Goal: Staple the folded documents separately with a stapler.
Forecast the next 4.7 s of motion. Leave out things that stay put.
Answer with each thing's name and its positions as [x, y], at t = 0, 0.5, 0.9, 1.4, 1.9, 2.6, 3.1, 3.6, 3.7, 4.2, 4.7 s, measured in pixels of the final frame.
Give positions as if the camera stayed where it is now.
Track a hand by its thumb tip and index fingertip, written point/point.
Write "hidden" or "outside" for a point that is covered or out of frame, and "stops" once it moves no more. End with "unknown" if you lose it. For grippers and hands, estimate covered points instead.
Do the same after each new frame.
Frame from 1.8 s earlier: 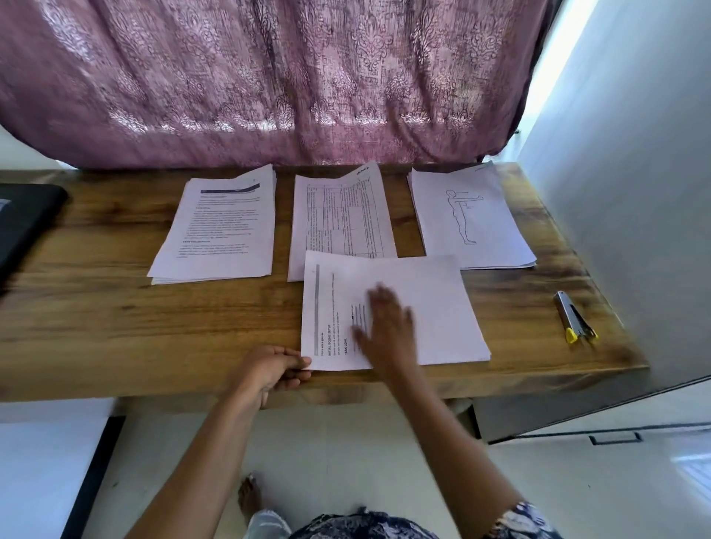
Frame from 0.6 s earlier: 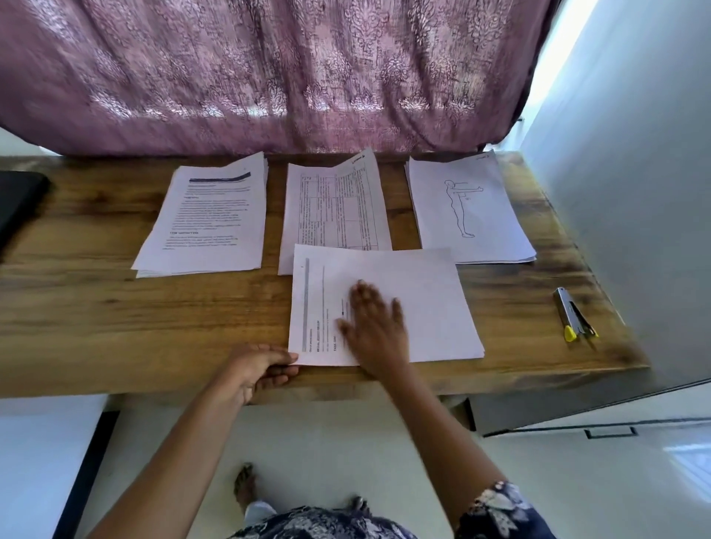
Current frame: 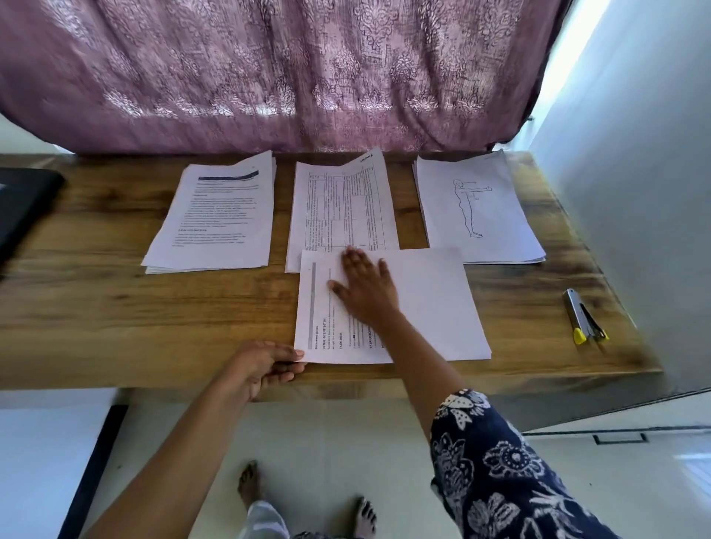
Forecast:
paper stack with sparse text and grey header: [391, 306] [387, 306] [387, 306] [383, 301] [380, 290] [380, 290] [375, 287] stops
yellow and silver stapler: [582, 317] [582, 317] [571, 316] [463, 307] [369, 384] [345, 376] [338, 374] [336, 374] [336, 375] [337, 372] [337, 369]
left hand: [302, 359]/[300, 357] [302, 360]/[300, 359] [304, 359]/[302, 358] [305, 356]/[303, 355] [308, 350]/[305, 347] stops
right hand: [332, 281]/[348, 250] [494, 299]/[525, 263] [558, 328]/[584, 312] [454, 302]/[481, 281] [363, 352]/[356, 368] [338, 343]/[334, 352] [331, 343]/[326, 353] [326, 343]/[327, 348] [325, 343]/[327, 349] [327, 341]/[330, 344] [331, 335]/[327, 344]

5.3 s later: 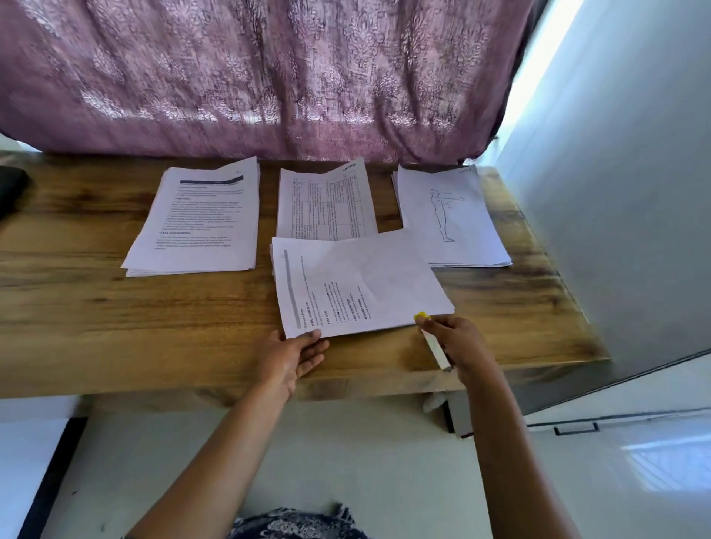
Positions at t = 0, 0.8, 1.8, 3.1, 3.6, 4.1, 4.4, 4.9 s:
paper stack with sparse text and grey header: [358, 282] [350, 271] [52, 214] [41, 219] stops
paper stack with dense text and dark header: [200, 219] [200, 219] [200, 219] [199, 219] [196, 214] [180, 166] [180, 134] [197, 130]
yellow and silver stapler: [433, 342] [520, 306] stops
left hand: [318, 332]/[308, 323] [293, 273]/[288, 258] outside [178, 218]/[171, 199] [181, 219]/[175, 206] [154, 160]/[155, 146] [171, 158]/[166, 172] [174, 179]/[178, 184]
right hand: [416, 318]/[420, 327] [396, 241]/[415, 217] [109, 186]/[112, 190] [238, 192]/[261, 195] [227, 199]/[232, 191] [219, 161]/[221, 158] [220, 172]/[219, 169] [225, 180]/[233, 185]

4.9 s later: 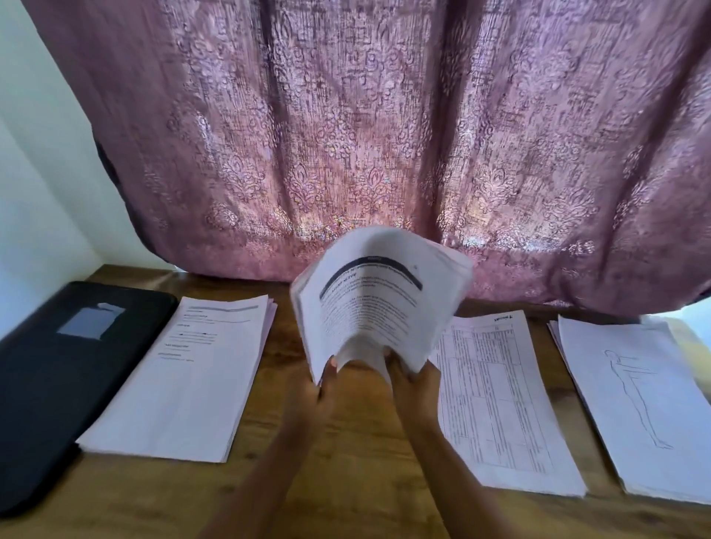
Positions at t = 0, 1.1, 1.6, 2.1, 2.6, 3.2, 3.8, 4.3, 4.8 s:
paper stack with dense text and dark header: [372, 300] [361, 362] [357, 372] [364, 316] [367, 313] [357, 339] [406, 489] [411, 517] [414, 528]
left hand: [343, 359]/[341, 358] [275, 315]/[299, 331] [299, 385]/[301, 376] [305, 348]/[299, 344] [322, 362]/[313, 352] [316, 370]/[292, 357] [305, 501]/[302, 504] outside outside
right hand: [388, 350]/[391, 351] [433, 354]/[428, 347] [416, 369]/[414, 358] [411, 348]/[417, 345] [393, 355]/[404, 352] [421, 361]/[428, 344] [500, 514]/[502, 488] [507, 538]/[506, 510] [324, 536]/[358, 477]

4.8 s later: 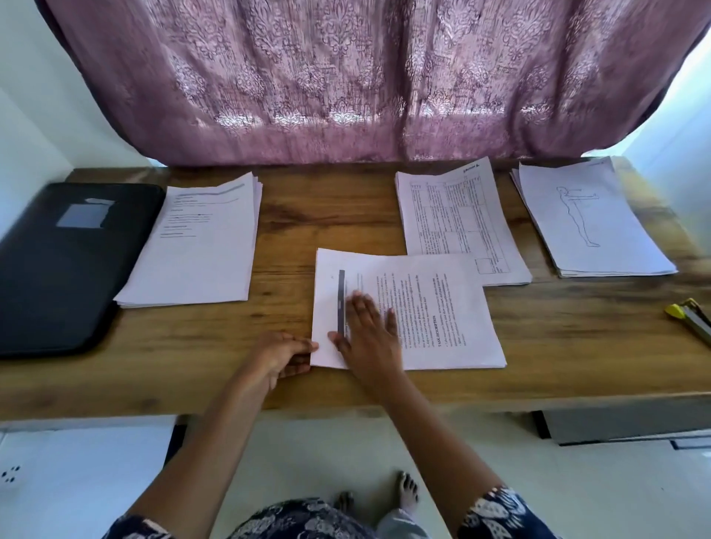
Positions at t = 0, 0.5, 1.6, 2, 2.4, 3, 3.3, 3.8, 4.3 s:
paper stack with dense text and dark header: [403, 310] [402, 309] [412, 311] [502, 302] [523, 306] [496, 308] [477, 308] stops
yellow and silver stapler: [692, 319] [692, 319] [692, 319] [692, 319] [664, 320] [528, 400] [477, 409] [460, 399] [458, 394]
left hand: [319, 347]/[314, 345] [318, 346]/[316, 344] [338, 348]/[335, 346] [428, 343]/[426, 341] [458, 358]/[460, 358] [428, 361]/[430, 363] [408, 360]/[411, 362] [403, 360]/[407, 362] [404, 356]/[408, 358]
right hand: [336, 327]/[356, 291] [333, 290]/[351, 258] [460, 316]/[486, 287] [625, 314]/[648, 287] [673, 326]/[686, 315] [514, 374]/[509, 394] [461, 380]/[455, 394] [441, 368]/[436, 383] [433, 363]/[427, 361]

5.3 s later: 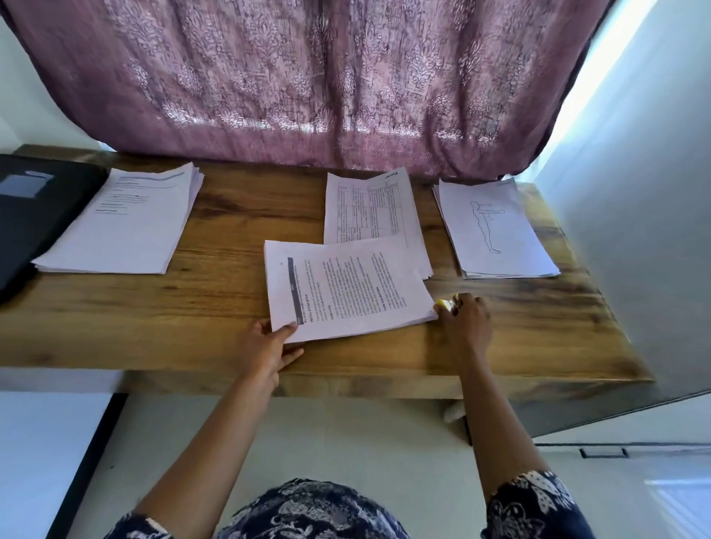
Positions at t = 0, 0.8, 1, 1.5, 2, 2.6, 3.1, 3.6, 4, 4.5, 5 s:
paper stack with dense text and dark header: [347, 288] [297, 236] [251, 241] [177, 216] [159, 226] [154, 227] [140, 225] stops
paper stack with printed table: [373, 212] [373, 212] [373, 212] [373, 212] [373, 212] [373, 212] [373, 212] [373, 228] [374, 225] [375, 222] [400, 110]
yellow and silver stapler: [451, 307] [465, 305] stops
left hand: [294, 322]/[282, 320] [235, 215]/[228, 203] [155, 162]/[157, 153] [122, 203]/[119, 199] [119, 217]/[99, 198] [120, 226]/[100, 209] [325, 218]/[319, 207] [351, 224]/[338, 211] [353, 224]/[338, 210] [355, 218]/[335, 202] [375, 148]/[367, 158]
right hand: [442, 306]/[457, 304] [329, 222]/[340, 196] [294, 212]/[287, 205] [212, 182]/[222, 188] [193, 208]/[204, 202] [183, 214]/[216, 192] [366, 204]/[389, 197] [401, 211]/[417, 215] [398, 207]/[404, 209] [401, 214]/[400, 213] [414, 140]/[417, 139]

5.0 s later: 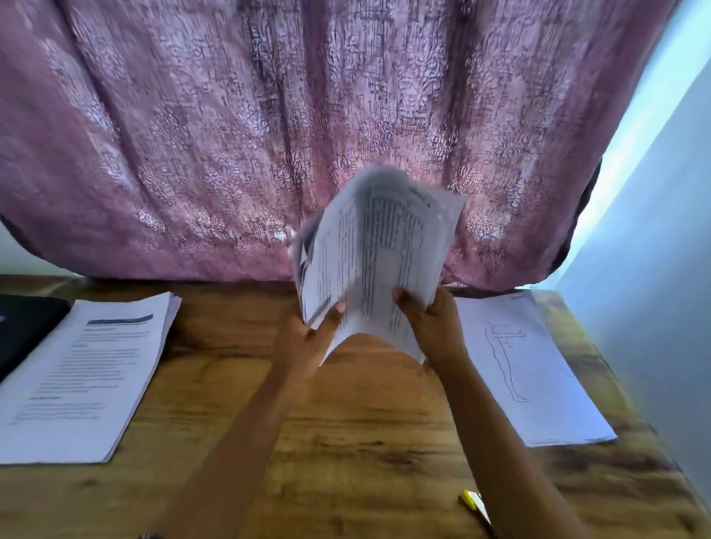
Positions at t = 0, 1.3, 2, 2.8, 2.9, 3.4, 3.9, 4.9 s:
paper stack with printed table: [375, 261] [356, 348] [355, 385] [344, 309] [341, 315] [316, 361] [312, 376] [317, 376]
left hand: [346, 308]/[337, 317] [343, 369]/[344, 368] [304, 384]/[301, 377] [312, 356]/[304, 367] [308, 355]/[302, 362] [255, 380]/[253, 377] [229, 426]/[227, 424] [229, 424]/[227, 423]
right hand: [398, 290]/[401, 289] [399, 363]/[408, 356] [412, 371]/[408, 360] [388, 348]/[392, 341] [384, 350]/[386, 343] [379, 357]/[384, 348] [371, 383]/[380, 376] [294, 345]/[309, 321]

